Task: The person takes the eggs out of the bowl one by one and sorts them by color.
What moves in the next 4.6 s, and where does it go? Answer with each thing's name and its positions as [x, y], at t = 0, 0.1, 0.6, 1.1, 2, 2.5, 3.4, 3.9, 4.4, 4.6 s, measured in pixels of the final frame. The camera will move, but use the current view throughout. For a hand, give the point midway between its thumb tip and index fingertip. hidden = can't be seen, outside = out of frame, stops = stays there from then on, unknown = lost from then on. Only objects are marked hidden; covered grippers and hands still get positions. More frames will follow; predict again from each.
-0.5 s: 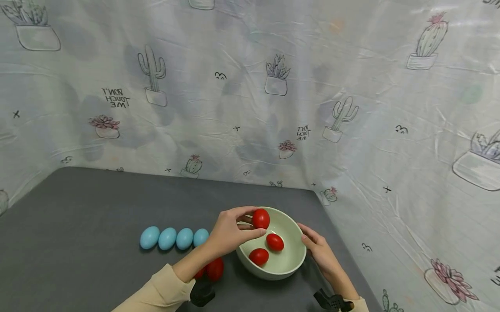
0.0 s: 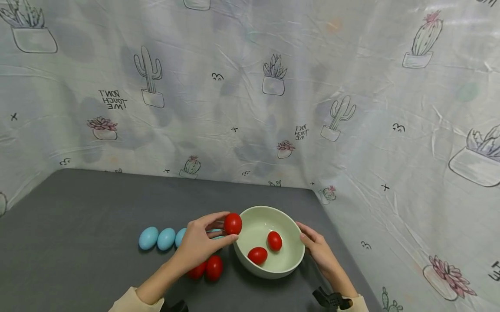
red egg: [233, 224] [226, 224] [191, 235] [178, 255] [176, 266] stops
red egg: [274, 241] [274, 241] [274, 241] [274, 241] [274, 241] [274, 241] [274, 241] [276, 241] [288, 251] [289, 252]
left hand: [231, 226] [223, 225] [188, 236] [175, 256] [175, 266] [174, 255] [267, 226] [274, 235] [286, 252] [288, 256]

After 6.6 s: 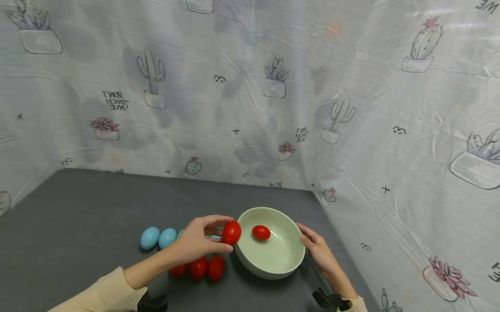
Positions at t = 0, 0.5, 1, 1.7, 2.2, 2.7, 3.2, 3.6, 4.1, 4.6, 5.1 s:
red egg: [231, 233] [186, 245] [158, 257] [160, 264] stops
red egg: [261, 232] [261, 232] [261, 232] [261, 232] [261, 232] [261, 232] [261, 232] [261, 232] [268, 234] [286, 245] [286, 256]
left hand: [229, 235] [182, 248] [157, 259] [158, 270] [153, 266] [175, 235] [242, 218] [268, 229] [268, 231] [281, 246] [286, 261]

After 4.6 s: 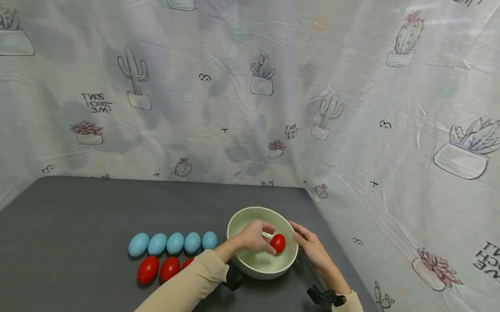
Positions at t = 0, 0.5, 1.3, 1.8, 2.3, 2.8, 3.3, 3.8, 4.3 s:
red egg: [277, 244] [279, 255] [262, 228] [213, 235] [175, 239] [141, 243] [126, 254] [123, 259] [124, 262]
left hand: [274, 245] [279, 259] [262, 231] [214, 236] [176, 242] [143, 245] [127, 257] [124, 259] [125, 266]

